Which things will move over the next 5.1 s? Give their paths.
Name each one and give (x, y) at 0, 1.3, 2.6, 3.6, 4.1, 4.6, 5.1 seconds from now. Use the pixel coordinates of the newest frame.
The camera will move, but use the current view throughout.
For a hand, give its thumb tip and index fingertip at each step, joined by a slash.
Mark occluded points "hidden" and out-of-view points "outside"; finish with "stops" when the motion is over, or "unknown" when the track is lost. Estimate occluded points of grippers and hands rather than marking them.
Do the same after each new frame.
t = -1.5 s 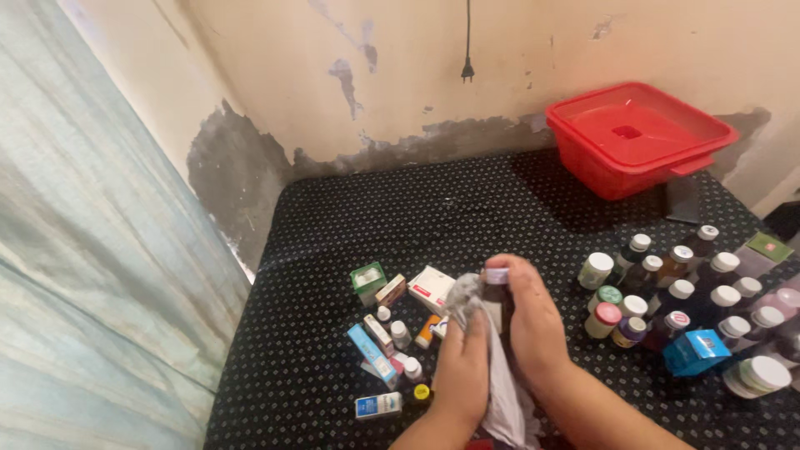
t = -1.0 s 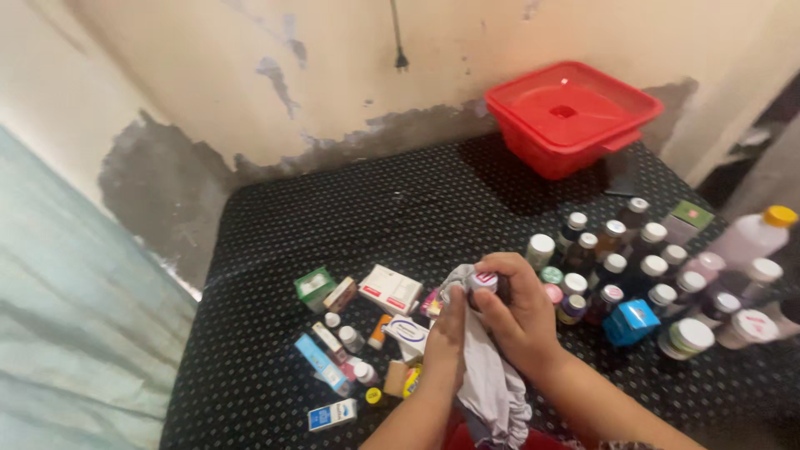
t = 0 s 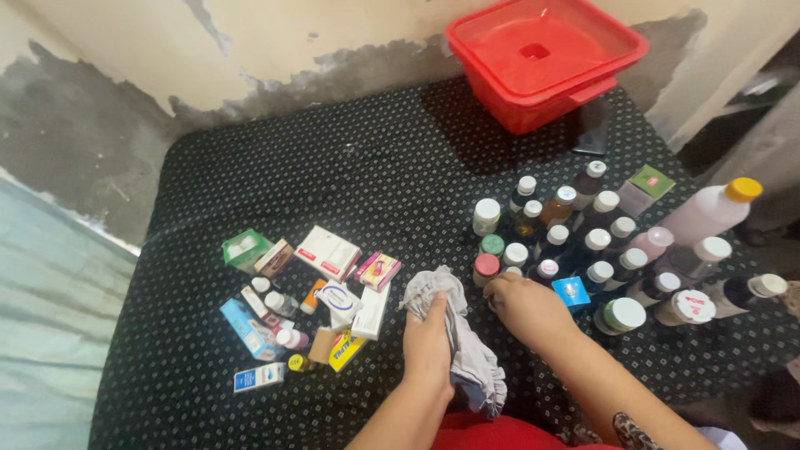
grey cloth: (460, 335) (184, 352) (351, 274) (385, 320) (385, 309) (392, 289) (375, 314)
brown bottle with purple-printed cap: (508, 278) (498, 299) stops
small clear bottle with white cap: (281, 304) (279, 308) (400, 246) (371, 262) (383, 245) (414, 253) (438, 259)
left hand: (439, 294)/(441, 286) (157, 328)/(170, 308) (359, 290)/(371, 277) (402, 272)/(409, 244) (365, 242)/(394, 247) (392, 290)/(389, 271) (372, 318)/(368, 297)
right hand: (495, 301)/(489, 293) (272, 319)/(269, 302) (390, 243)/(389, 228) (344, 271)/(357, 243) (358, 257)/(374, 238) (437, 251)/(428, 230) (436, 268)/(421, 235)

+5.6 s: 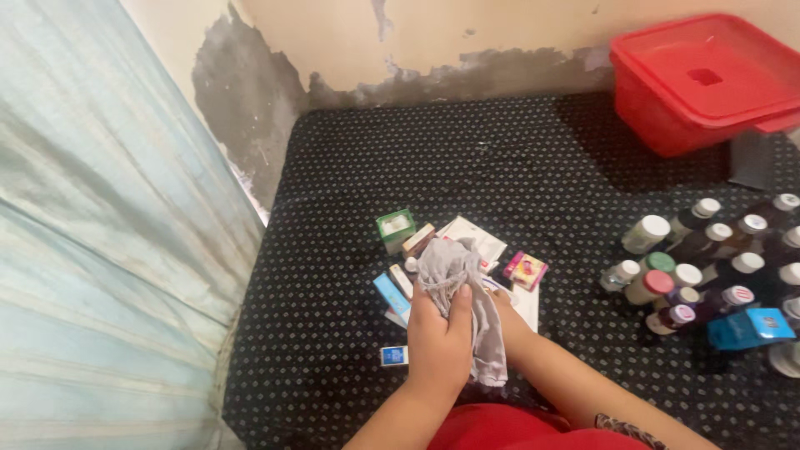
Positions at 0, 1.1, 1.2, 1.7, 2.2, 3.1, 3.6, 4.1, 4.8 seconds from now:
grey cloth: (465, 294) (472, 345) (493, 345) (547, 340) (572, 302) (585, 261) (588, 285) (552, 310) (378, 324)
small pink bottle with white cap: hidden (503, 281) (516, 281) (575, 300) (615, 273) (608, 259) (626, 282) (622, 293) (618, 307)
left hand: (462, 287)/(448, 265) (468, 263)/(498, 269) (483, 270)/(514, 278) (525, 263)/(551, 288) (544, 250)/(561, 252) (605, 241)/(586, 225) (604, 271)/(588, 246) (567, 294)/(553, 270) (382, 306)/(373, 287)
right hand: (450, 322)/(446, 290) (519, 276)/(508, 254) (530, 285)/(525, 259) (570, 321)/(586, 290) (611, 289)/(611, 259) (611, 274)/(617, 246) (623, 294)/(631, 264) (587, 298)/(587, 281) (418, 300)/(403, 265)

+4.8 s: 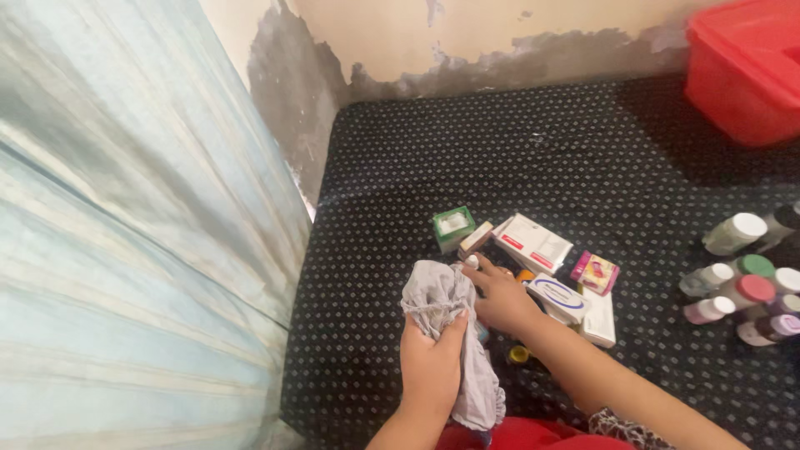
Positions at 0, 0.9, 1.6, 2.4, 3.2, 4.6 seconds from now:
grey cloth: (456, 331) (570, 265) outside outside outside (688, 339)
small dark dropper bottle with white cap: (472, 265) hidden outside outside outside (797, 340)
left hand: (461, 313)/(447, 291) (571, 311)/(574, 267) outside outside outside (693, 332)/(671, 305)
right hand: (477, 302)/(460, 264) (586, 260)/(568, 242) outside outside outside (665, 326)/(652, 301)

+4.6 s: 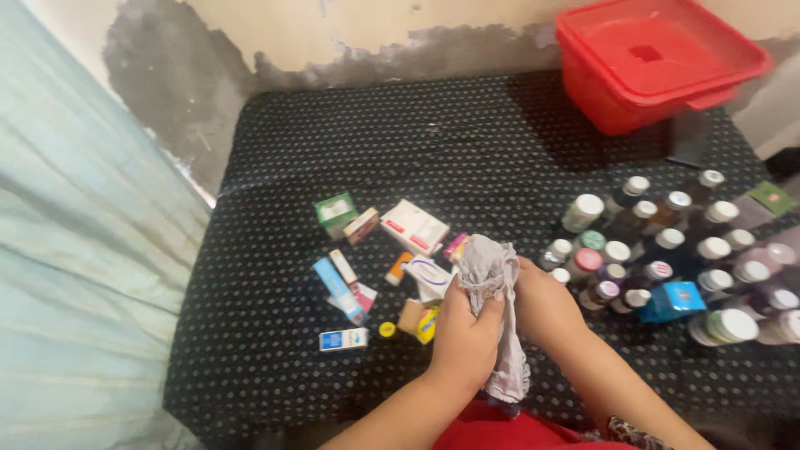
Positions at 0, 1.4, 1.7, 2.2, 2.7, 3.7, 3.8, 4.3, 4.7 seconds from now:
grey cloth: (496, 300) (355, 267) (396, 275) (479, 342) (611, 287) (581, 310) (570, 310) (413, 276) (279, 276)
small jar with yellow lid: (388, 330) hidden (429, 263) (498, 288) hidden hidden hidden (602, 318) (602, 318)
small blue and white box: (344, 339) (344, 339) (344, 339) (344, 339) (344, 339) (344, 339) (344, 339) (344, 339) (375, 321)
left hand: (497, 293)/(489, 272) (356, 281)/(350, 253) (392, 274)/(396, 254) (475, 269)/(489, 274) (620, 304)/(609, 270) (594, 312)/(571, 283) (586, 311)/(551, 269) (412, 290)/(392, 247) (280, 287)/(268, 255)
right hand: (501, 292)/(495, 271) (385, 274)/(388, 256) (418, 280)/(429, 256) (492, 309)/(505, 286) (595, 317)/(629, 260) (592, 321)/(593, 305) (575, 317)/(579, 298) (449, 321)/(445, 302) (328, 364)/(323, 348)

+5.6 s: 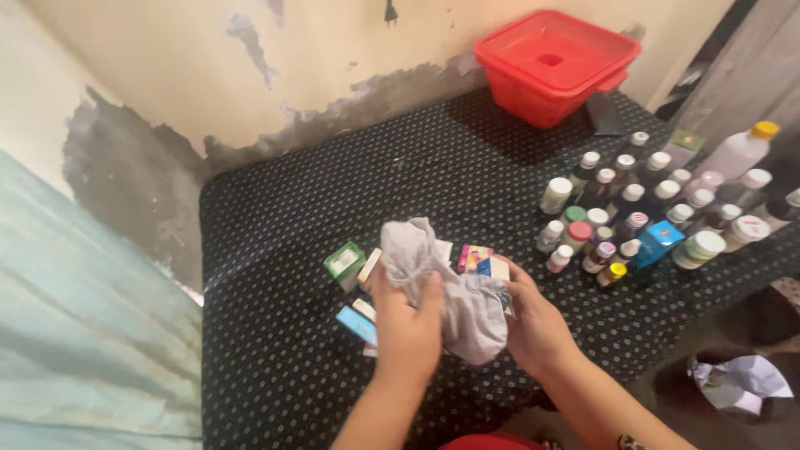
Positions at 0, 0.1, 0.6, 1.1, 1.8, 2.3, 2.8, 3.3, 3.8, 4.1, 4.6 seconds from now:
grey cloth: (444, 290) (490, 286) (544, 240) (642, 250) (625, 263) (622, 291) (620, 280) (611, 293) (622, 292) (629, 309) (593, 314)
small blue and white box: (492, 269) (506, 264) (556, 252) (634, 203) (623, 232) (610, 251) (629, 267) (606, 284) (589, 279) (579, 259) (579, 259)
left hand: (435, 277)/(415, 249) (494, 286)/(474, 255) (551, 245)/(538, 221) (646, 262)/(631, 219) (623, 277)/(623, 245) (632, 290)/(617, 264) (631, 285)/(610, 249) (613, 276)/(600, 254) (632, 285)/(613, 265) (634, 300)/(611, 283) (603, 301)/(554, 279)
right hand: (499, 281)/(483, 255) (518, 269)/(496, 249) (570, 250)/(547, 236) (642, 204)/(619, 187) (640, 221)/(604, 214) (633, 240)/(602, 231) (642, 241)/(593, 244) (613, 270)/(585, 276) (597, 260)/(572, 283) (589, 267)/(571, 283) (568, 260)/(556, 265)

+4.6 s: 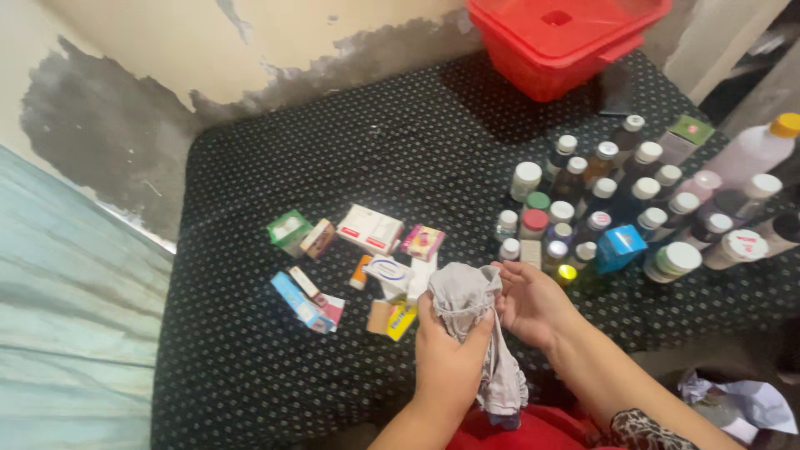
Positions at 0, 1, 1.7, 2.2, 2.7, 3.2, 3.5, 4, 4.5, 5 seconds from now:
grey cloth: (478, 325) (288, 306) (384, 226) (457, 227) (473, 239) (471, 237) (488, 240) (467, 205) (488, 299) (474, 325)
long light blue box: (301, 302) (301, 302) (412, 283) (495, 220) (505, 223) (507, 228) (529, 247) (502, 265) (545, 226) (483, 265)
left hand: (488, 314)/(451, 283) (280, 284)/(281, 263) (371, 264)/(372, 239) (458, 269)/(455, 233) (467, 223)/(471, 200) (471, 226)/(482, 201) (486, 265)/(496, 224) (466, 244)/(480, 213) (476, 303)/(485, 287) (462, 326)/(469, 306)
right hand: (506, 262)/(492, 264) (328, 305)/(336, 291) (390, 307)/(392, 263) (479, 275)/(519, 207) (506, 250)/(511, 218) (502, 254)/(500, 214) (531, 242)/(510, 225) (498, 253)/(494, 220) (530, 238)/(550, 217) (487, 297)/(506, 248)

